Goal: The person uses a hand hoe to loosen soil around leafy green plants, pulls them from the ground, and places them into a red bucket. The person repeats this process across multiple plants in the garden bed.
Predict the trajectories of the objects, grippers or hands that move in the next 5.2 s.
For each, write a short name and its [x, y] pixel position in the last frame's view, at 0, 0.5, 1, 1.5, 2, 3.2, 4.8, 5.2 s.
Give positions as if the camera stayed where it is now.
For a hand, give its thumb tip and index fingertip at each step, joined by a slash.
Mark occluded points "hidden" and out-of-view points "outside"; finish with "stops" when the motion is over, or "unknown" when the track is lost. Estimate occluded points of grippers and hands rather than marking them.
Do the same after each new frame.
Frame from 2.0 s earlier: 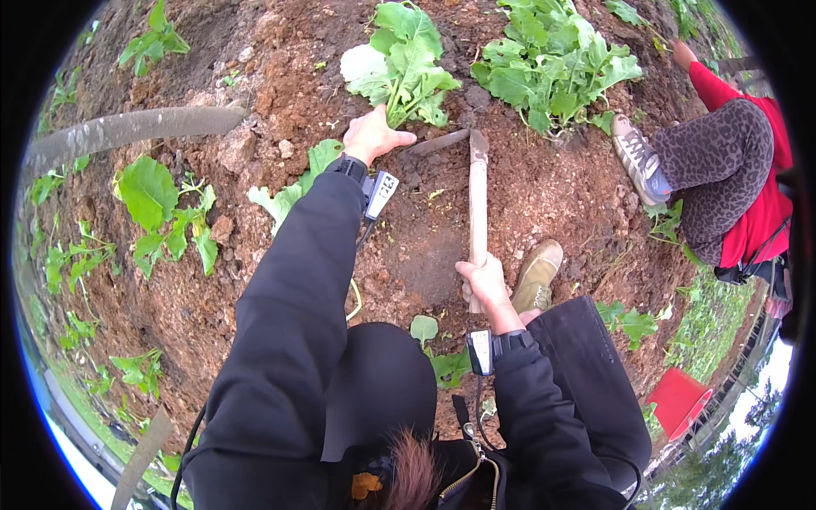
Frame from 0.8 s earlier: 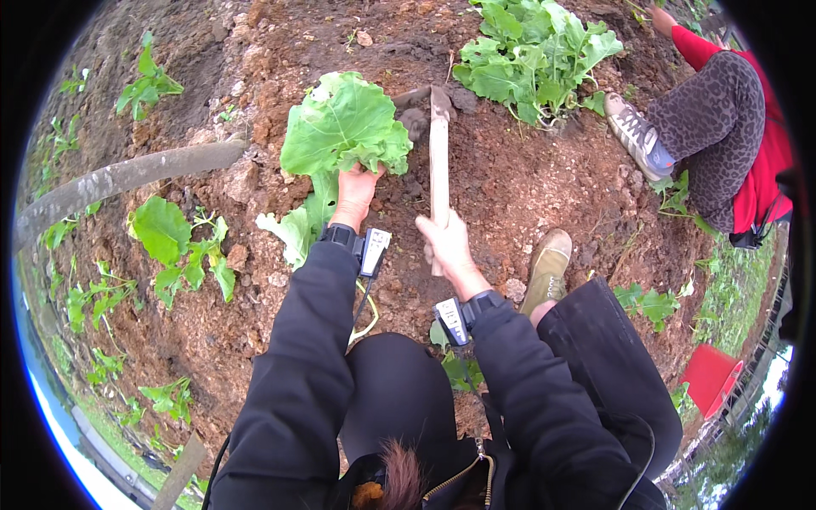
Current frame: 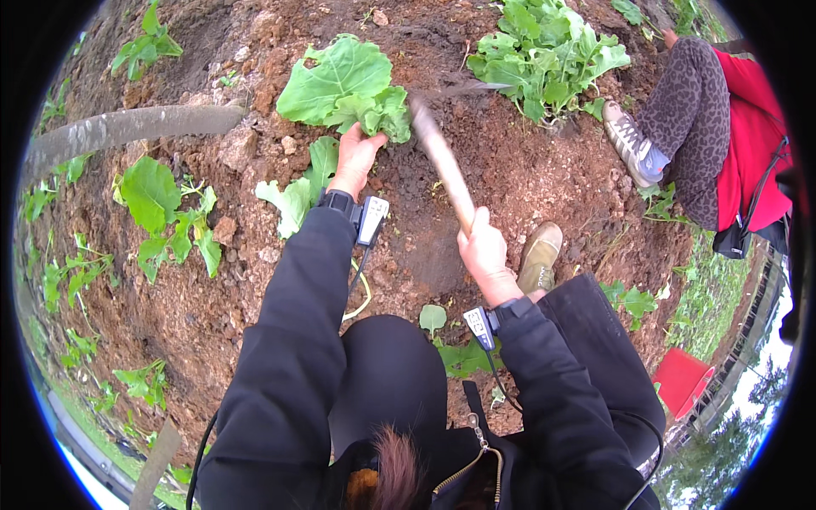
wooden-handled hand hoe: [446, 166] [441, 182] [435, 192] [432, 195] [450, 189] [537, 165] [691, 289] [732, 58]
leafy green seedling: [347, 94] [397, 80] [395, 85] [391, 87] [397, 73] stops
long-stemmed leafy green seedling: [298, 198] [298, 198] [298, 198] [298, 198] [298, 198] [298, 198] [579, 90] outside
left hand: [385, 136]/[381, 122] [386, 157]/[376, 122] [385, 151]/[379, 126] [388, 154]/[381, 123] [385, 165]/[371, 125] [331, 302]/[310, 290] [689, 366]/[664, 320] unknown
right hand: [464, 233]/[479, 221] [468, 234]/[480, 220] [462, 248]/[475, 234] [452, 247]/[465, 233] [467, 249]/[482, 237] [561, 252]/[567, 240] [689, 295]/[651, 302] unknown

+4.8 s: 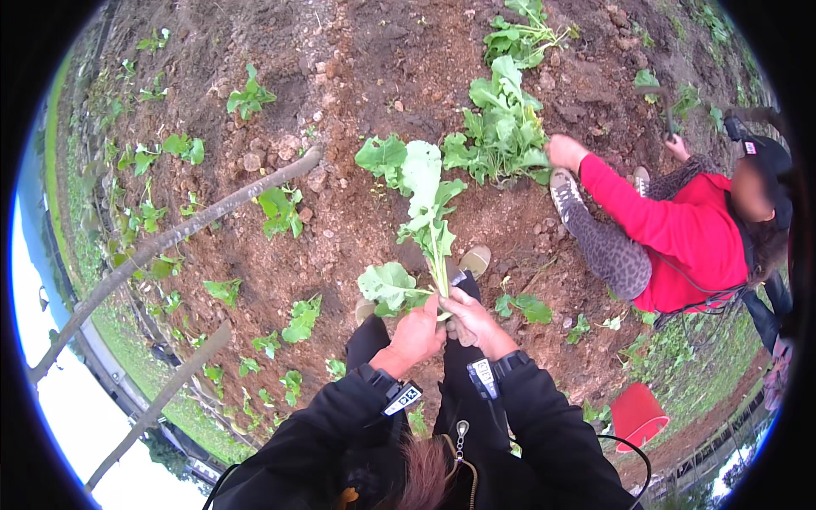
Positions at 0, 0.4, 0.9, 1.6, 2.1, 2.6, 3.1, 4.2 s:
wooden-handled hand hoe: [456, 300] [427, 234] [364, 106] [396, 83] [410, 39] [397, 62] [419, 76] [436, 24]
long-stemmed leafy green seedling: [428, 214] [377, 157] [355, 71] [337, 57] [283, 70] [270, 86] [275, 83] [281, 76]
left hand: [441, 327]/[429, 302] [402, 238]/[435, 243] [340, 117]/[367, 115] [330, 82]/[338, 77] [316, 64]/[313, 58] [313, 69]/[309, 65] [323, 66]/[319, 62] [332, 60]/[330, 57]
right hand: [438, 298]/[433, 295] [417, 266]/[429, 224] [335, 151]/[375, 103] [387, 109]/[413, 91] [404, 68]/[414, 76] [399, 81]/[411, 86] [413, 99]/[427, 104] [417, 54]/[427, 53]

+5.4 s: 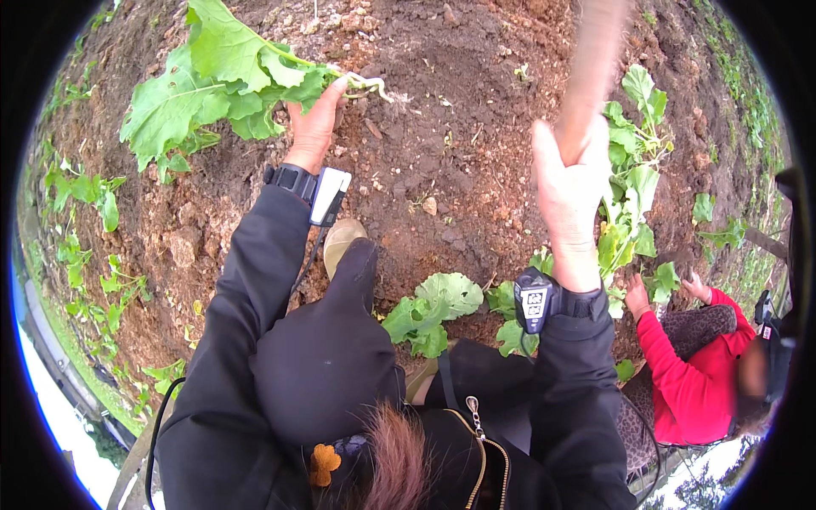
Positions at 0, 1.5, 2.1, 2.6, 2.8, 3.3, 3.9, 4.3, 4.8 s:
wooden-handled hand hoe: [589, 76] [470, 175] [469, 170] [540, 217] [487, 190] [516, 164] [520, 115] [475, 141] [538, 82]
long-stemmed leafy green seedling: [236, 83] [457, 43] [432, 38] [417, 36] [416, 31] [397, 34] [383, 65] [386, 66] [378, 53]
left hand: [343, 82]/[337, 74] [426, 100]/[414, 98] [425, 100]/[414, 98] [425, 99]/[416, 96] [424, 100]/[416, 95] [418, 104]/[414, 90] [409, 122]/[409, 108] [408, 122]/[407, 110] [407, 113]/[405, 98]
right hand: [529, 148]/[551, 143] [460, 239]/[476, 235] [476, 233]/[492, 228] [512, 283]/[528, 277] [477, 257]/[489, 258] [493, 232]/[505, 235] [464, 170]/[473, 175] [461, 185]/[473, 184] [503, 169]/[522, 158]

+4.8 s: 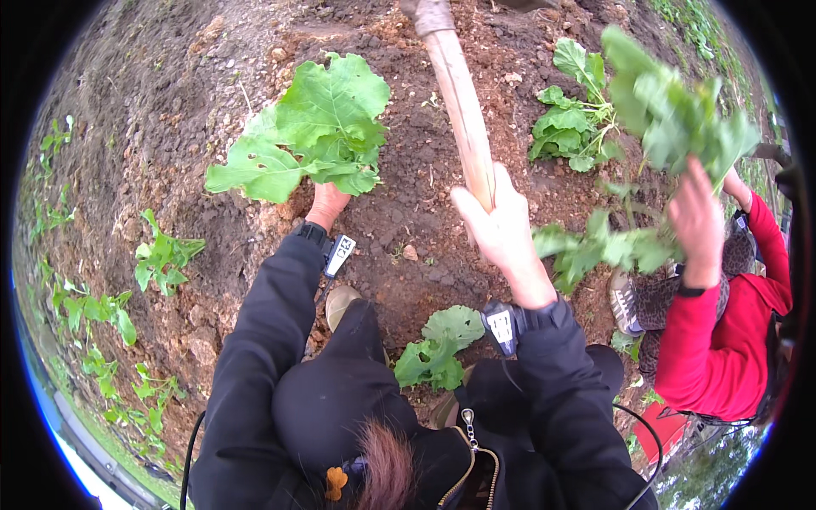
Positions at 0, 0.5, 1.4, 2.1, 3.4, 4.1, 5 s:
wooden-handled hand hoe: [462, 108] [427, 194] [430, 216] [455, 210] [436, 237] [83, 262] hidden
long-stemmed leafy green seedling: [312, 131] [319, 128] [340, 116] stops
left hand: [362, 172]/[356, 158] [361, 168]/[357, 148] [363, 193]/[356, 158] [384, 218]/[386, 192] [362, 248]/[366, 232] [318, 423]/[321, 404] outside
right hand: [455, 206]/[472, 187] [458, 234]/[469, 221] [473, 269]/[481, 260] [489, 275]/[503, 261] [475, 295]/[488, 271] [103, 358]/[109, 271] outside

